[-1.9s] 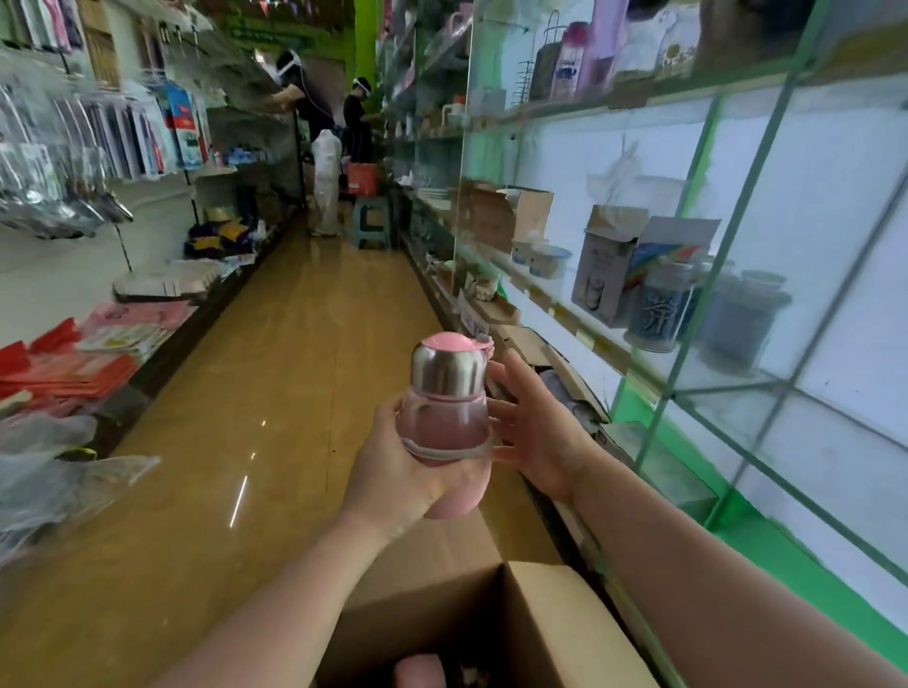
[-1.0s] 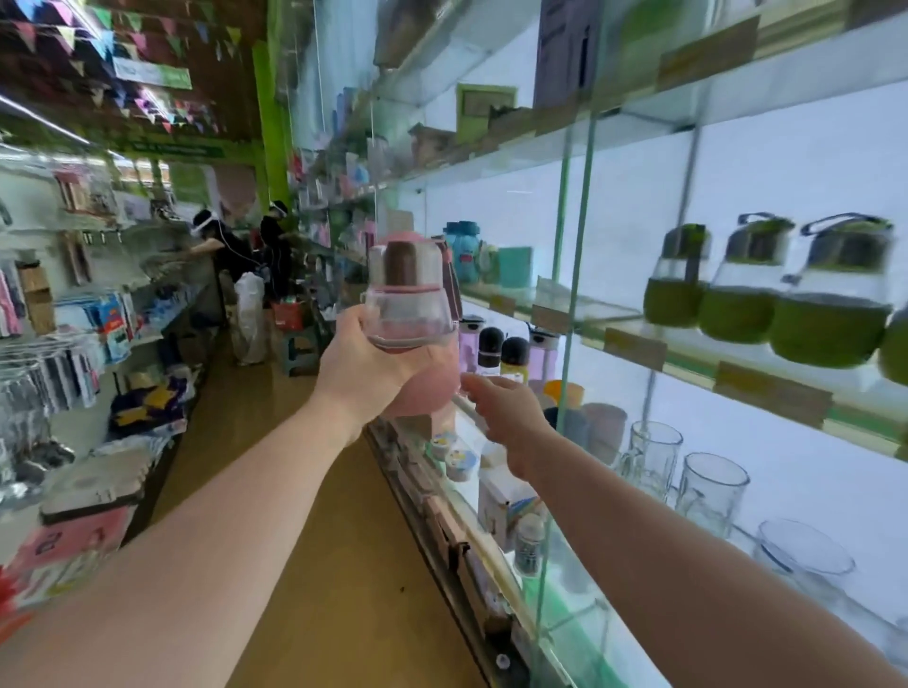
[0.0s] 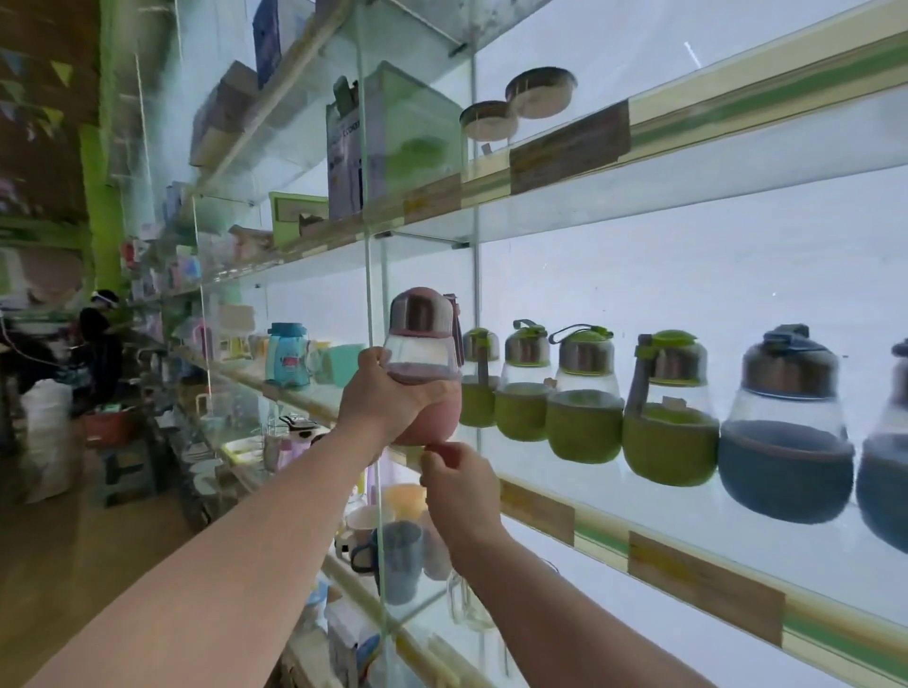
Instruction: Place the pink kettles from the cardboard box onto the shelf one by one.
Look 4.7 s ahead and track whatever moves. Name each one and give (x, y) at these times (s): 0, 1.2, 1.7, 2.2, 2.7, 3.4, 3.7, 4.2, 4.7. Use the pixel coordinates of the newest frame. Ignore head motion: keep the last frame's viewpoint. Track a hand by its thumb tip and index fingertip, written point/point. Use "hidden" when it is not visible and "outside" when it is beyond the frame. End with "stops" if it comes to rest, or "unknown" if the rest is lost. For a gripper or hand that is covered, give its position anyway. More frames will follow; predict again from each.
small pink-sleeved glass bottle: (423, 369) (439, 383) (436, 381) (438, 379) (433, 391) stops
left hand: (452, 377)/(396, 351) (467, 394)/(409, 371) (462, 393)/(404, 379) (465, 381)/(401, 365) (311, 441)/(274, 419) outside/(15, 678) outside outside outside
right hand: (430, 452)/(419, 451) (499, 359)/(491, 363) (465, 356)/(467, 358) (467, 366)/(473, 359) (434, 376)/(433, 375) outside/(106, 674) outside outside outside

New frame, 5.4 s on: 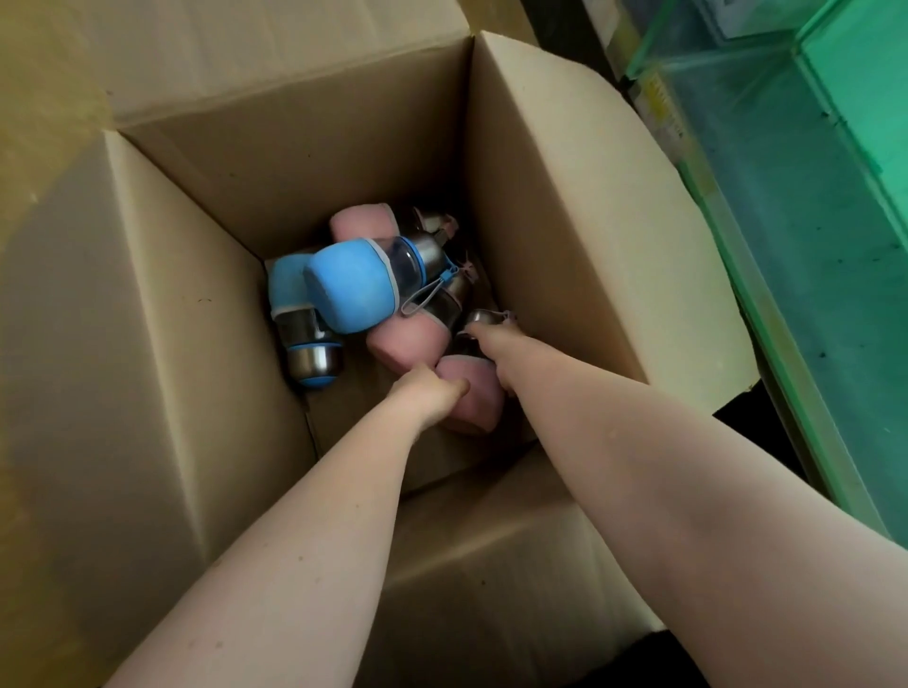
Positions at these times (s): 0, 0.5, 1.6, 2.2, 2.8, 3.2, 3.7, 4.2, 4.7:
pink-sleeved glass bottle with hanging strap: (475, 377) (468, 375) (90, 46) hidden hidden hidden hidden hidden hidden
left hand: (462, 376)/(431, 369) (474, 372)/(428, 362) (367, 160)/(240, 87) unknown
right hand: (457, 323)/(497, 319) (446, 327)/(464, 332) outside unknown

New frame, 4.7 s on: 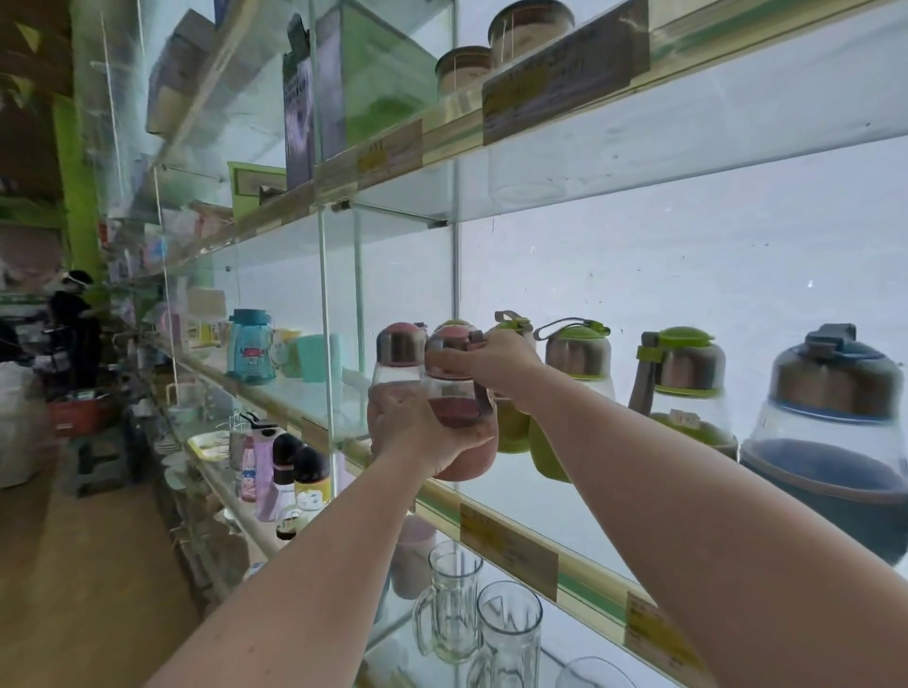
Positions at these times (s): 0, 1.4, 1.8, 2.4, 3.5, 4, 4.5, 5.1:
left hand: (501, 429)/(428, 391) outside outside outside outside outside outside outside
right hand: (425, 350)/(459, 368) outside outside outside outside outside outside outside

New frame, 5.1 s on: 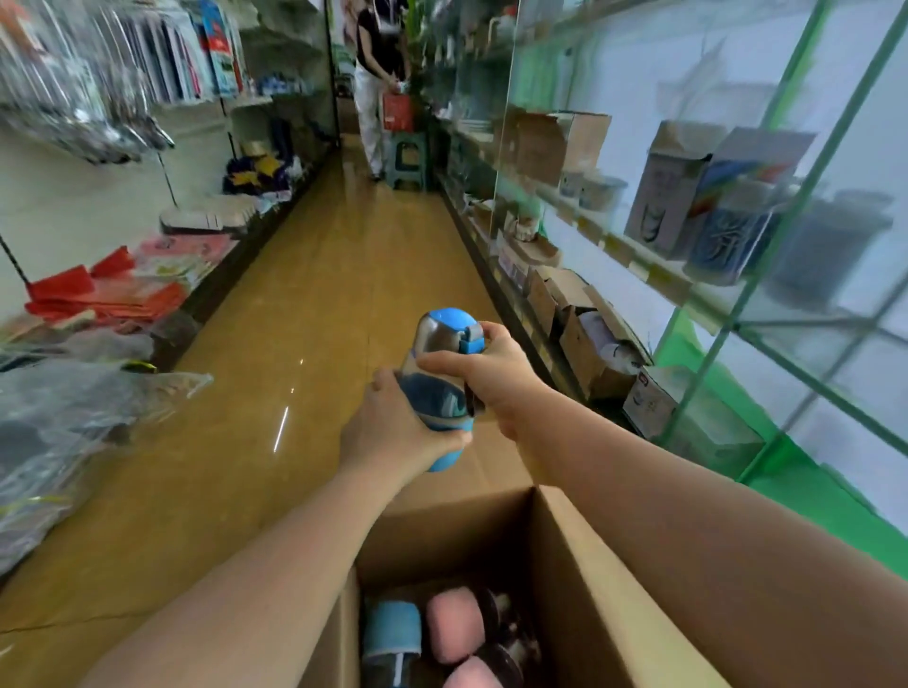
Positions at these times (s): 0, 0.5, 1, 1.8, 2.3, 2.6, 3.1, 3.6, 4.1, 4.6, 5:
blue-sleeved glass bottle: (440, 387) outside hidden hidden hidden hidden hidden hidden hidden hidden hidden
left hand: (473, 427)/(409, 374) outside unknown
right hand: (413, 357)/(456, 328) outside unknown

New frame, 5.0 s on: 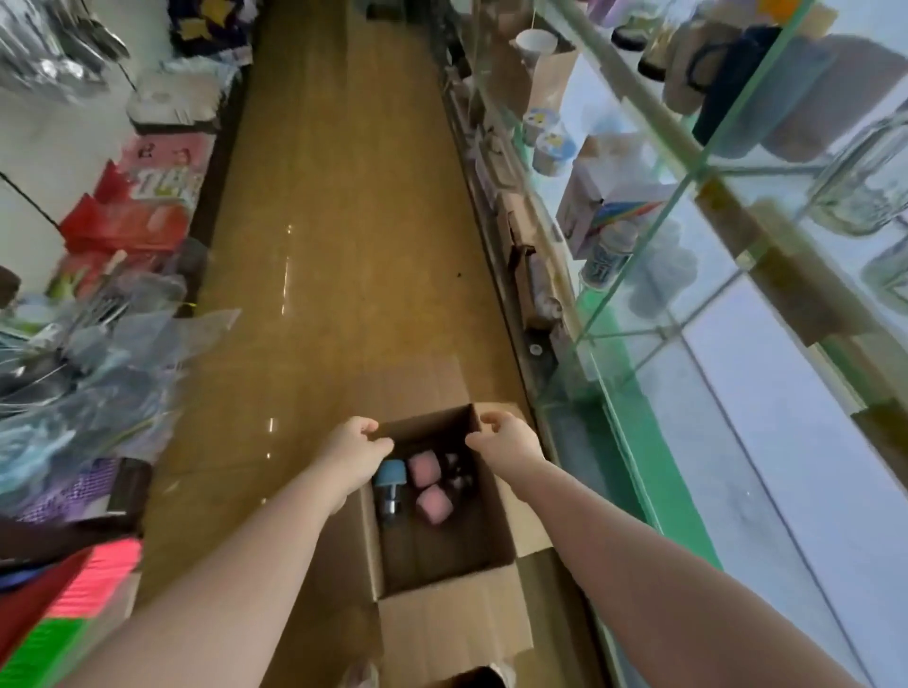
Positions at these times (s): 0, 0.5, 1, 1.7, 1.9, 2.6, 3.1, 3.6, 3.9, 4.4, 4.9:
wide pink-sleeved glass bottle with loop: (440, 501) (440, 501) (440, 501) (443, 493) (445, 493) (436, 487) (413, 481) (400, 453) (396, 398) (397, 152) hidden
left hand: (388, 438)/(376, 423) (422, 486)/(413, 473) (446, 495)/(437, 482) (445, 513)/(425, 484) (446, 511)/(425, 485) (441, 500)/(418, 464) (429, 493)/(401, 450) (421, 462)/(404, 427) (418, 412)/(403, 376) (435, 221)/(400, 162) unknown
right hand: (470, 431)/(481, 412) (466, 471)/(479, 475) (456, 482)/(467, 490) (444, 479)/(450, 489) (447, 473)/(452, 486) (440, 456)/(442, 460) (410, 447)/(417, 442) (391, 422)/(405, 405) (384, 367)/(402, 350) (364, 83)/(404, 94) unknown

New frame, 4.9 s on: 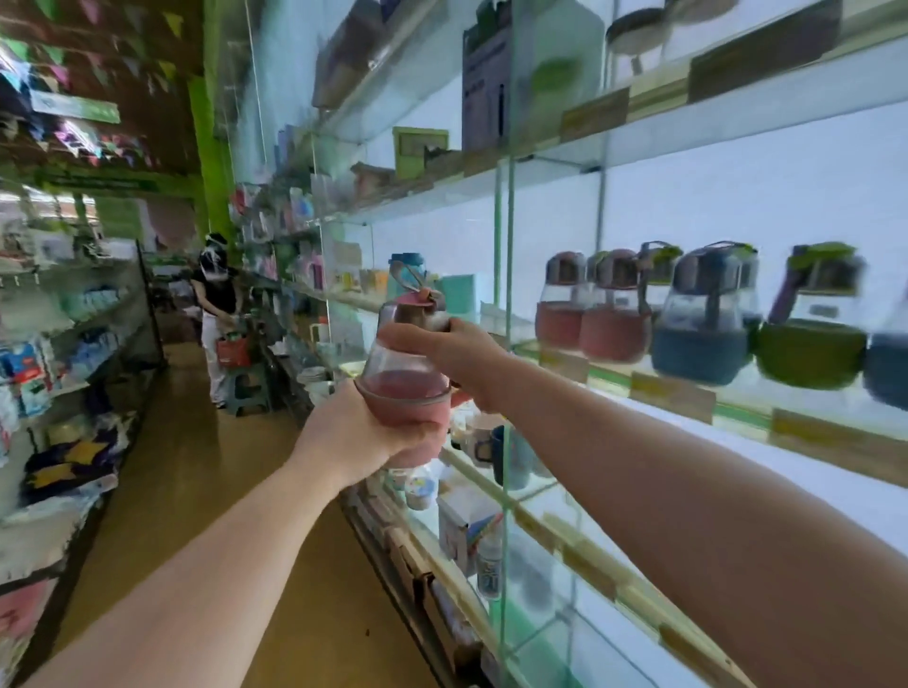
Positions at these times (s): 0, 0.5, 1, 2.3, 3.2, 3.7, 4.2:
wide pink-sleeved glass bottle with loop: (407, 380) (623, 313) (836, 312) (825, 328) (809, 334) hidden hidden
left hand: (439, 434)/(414, 394) (648, 365)/(592, 338) (881, 365)/(783, 331) (859, 357)/(744, 304) (421, 468)/(395, 459) outside outside
right hand: (369, 332)/(396, 341) (588, 256)/(600, 280) (799, 256)/(813, 272) (804, 243)/(821, 274) (434, 427)/(441, 446) (384, 672)/(395, 675) outside

